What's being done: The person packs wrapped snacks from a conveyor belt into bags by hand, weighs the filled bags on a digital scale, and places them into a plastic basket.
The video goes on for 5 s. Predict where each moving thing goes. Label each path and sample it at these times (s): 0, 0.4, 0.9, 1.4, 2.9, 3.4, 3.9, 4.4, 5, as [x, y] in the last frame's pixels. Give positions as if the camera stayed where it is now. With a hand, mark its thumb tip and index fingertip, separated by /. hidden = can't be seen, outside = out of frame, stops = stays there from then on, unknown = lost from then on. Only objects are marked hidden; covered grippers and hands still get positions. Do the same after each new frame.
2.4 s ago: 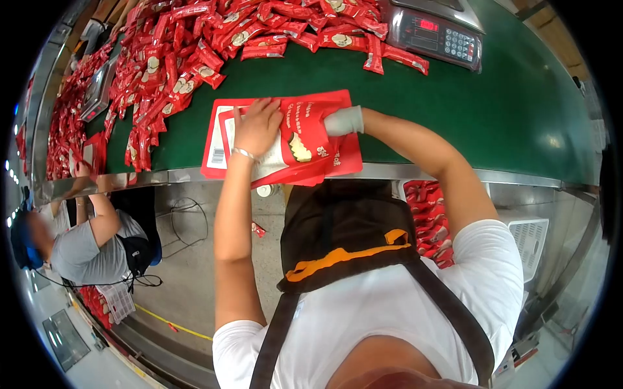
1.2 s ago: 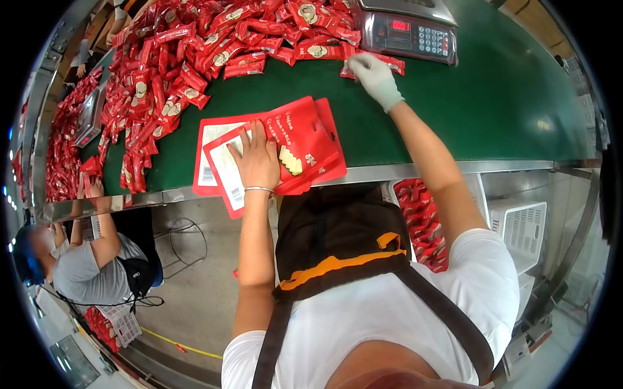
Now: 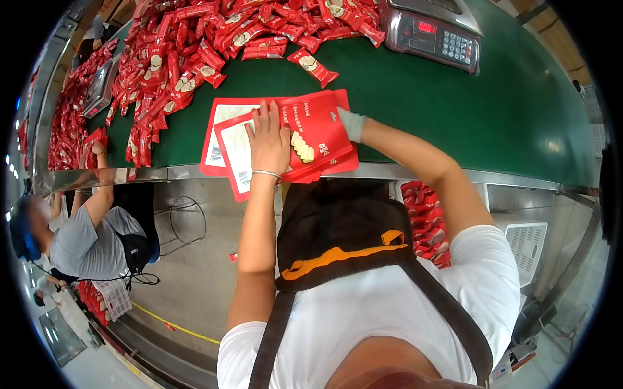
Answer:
red snack bag: [284, 142] [282, 145] [287, 144] [292, 143] [446, 11] [446, 11] [493, 176] [480, 280] [453, 273]
left hand: [285, 124]/[270, 101] [287, 124]/[274, 102] [288, 125]/[275, 103] [305, 122]/[282, 94] [346, 154]/[339, 127] [340, 150]/[332, 130] [342, 148]/[341, 131] [335, 145]/[334, 129] [328, 140]/[328, 123]
right hand: [325, 117]/[323, 111] [321, 64]/[322, 51] [339, 122]/[330, 113] [305, 137]/[295, 124] [452, 77]/[442, 78] [463, 66]/[445, 68] [561, 123]/[561, 108] [486, 283]/[486, 278] [462, 277]/[464, 278]

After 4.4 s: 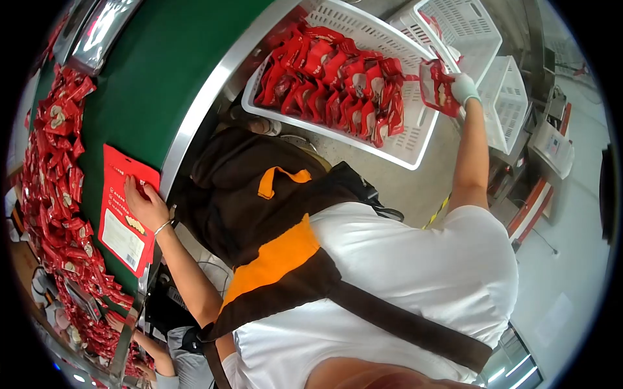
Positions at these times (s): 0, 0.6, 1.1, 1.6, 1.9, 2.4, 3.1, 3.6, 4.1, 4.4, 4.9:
red snack bag: [438, 86] [411, 97] [417, 85] hidden hidden hidden hidden hidden hidden hidden hidden
red snack bag: [128, 209] [128, 209] [128, 209] [128, 209] [128, 209] [129, 215] [132, 213] [125, 227] [140, 201] [139, 207] [135, 212]
bunch of red wrapped snacks: [75, 185] [75, 185] [75, 185] [75, 185] [76, 193] [95, 150] [87, 170] [121, 195] hidden hidden hidden
left hand: [144, 182]/[132, 175] [140, 183]/[129, 175] [150, 202]/[134, 192] [141, 196]/[122, 195] [142, 197]/[124, 195] [137, 205]/[126, 202] [133, 199]/[130, 201] [111, 216]/[117, 213] [105, 204]/[106, 203] [106, 234]/[96, 231] [111, 217]/[98, 218]
right hand: [450, 83]/[445, 77] [424, 93]/[428, 91] [387, 37]/[394, 29] [65, 179]/[48, 169] [82, 201]/[66, 193] [88, 148]/[80, 141] [93, 165]/[77, 172] [126, 186]/[113, 198] [146, 189]/[143, 188] [150, 191]/[148, 189] [84, 181]/[85, 174]

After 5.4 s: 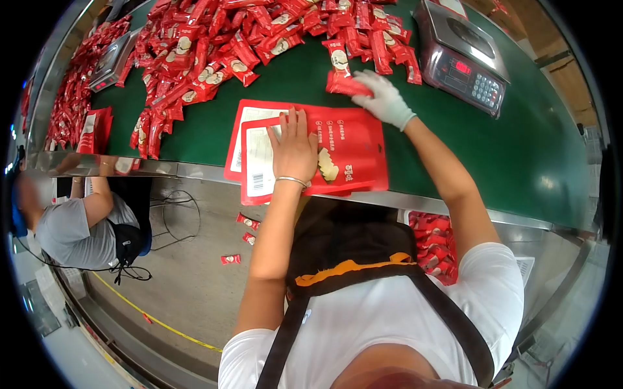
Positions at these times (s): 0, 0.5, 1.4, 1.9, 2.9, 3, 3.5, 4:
red wrapped snack: [338, 56] [338, 56] [338, 56] [338, 56] [338, 56] [338, 56] [347, 75] hidden
right hand: [355, 97]/[355, 75] [367, 96]/[355, 78] [361, 138]/[353, 123] [359, 163]/[342, 142] [371, 62]/[373, 53] [371, 47]/[376, 32] [355, 74]/[350, 52] [365, 144]/[358, 134]

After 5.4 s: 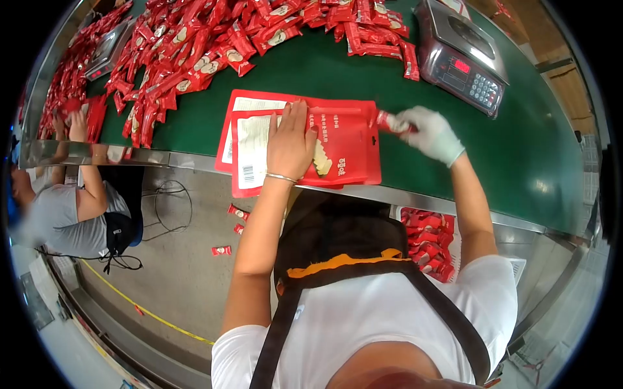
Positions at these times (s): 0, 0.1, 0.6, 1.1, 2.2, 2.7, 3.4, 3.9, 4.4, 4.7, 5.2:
red snack bag: [302, 148] [303, 151] [301, 149] [300, 144] [487, 65] [487, 65] [521, 247] [418, 219] [415, 214] stops
white plastic basket of filled bags: [428, 243] [428, 243] [428, 243] [428, 243] [428, 243] [428, 243] [428, 243] [428, 243] [438, 264] [429, 259] [429, 258]
red wrapped snack: [392, 123] [380, 138] hidden hidden hidden hidden hidden hidden hidden hidden hidden
left hand: [311, 125]/[299, 100] [313, 128]/[302, 102] [323, 135]/[310, 103] [319, 105]/[312, 105] [381, 181]/[382, 150] unknown
right hand: [404, 134]/[400, 118] [381, 149]/[379, 134] [322, 142]/[315, 131] [339, 130]/[332, 117] [489, 122]/[478, 120] [485, 118]/[476, 117] [558, 256]/[556, 241] [418, 221]/[421, 219] [402, 228]/[413, 219] [390, 268]/[392, 264] [388, 269]/[389, 270]

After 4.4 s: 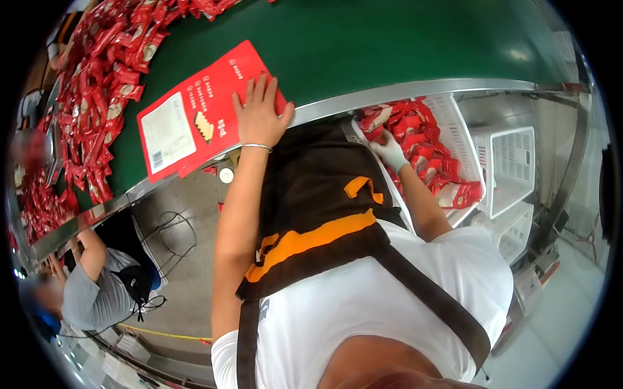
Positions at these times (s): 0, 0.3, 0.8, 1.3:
white plastic basket of filled bags: [421, 160] [418, 160] [420, 160] [386, 159]
left hand: [288, 101]/[271, 76] [286, 101]/[269, 77] [286, 102]/[269, 77] [231, 108]/[216, 92]
right hand: [370, 142]/[380, 128] [386, 188]/[388, 183] [386, 190]/[388, 191] [325, 100]/[328, 97]

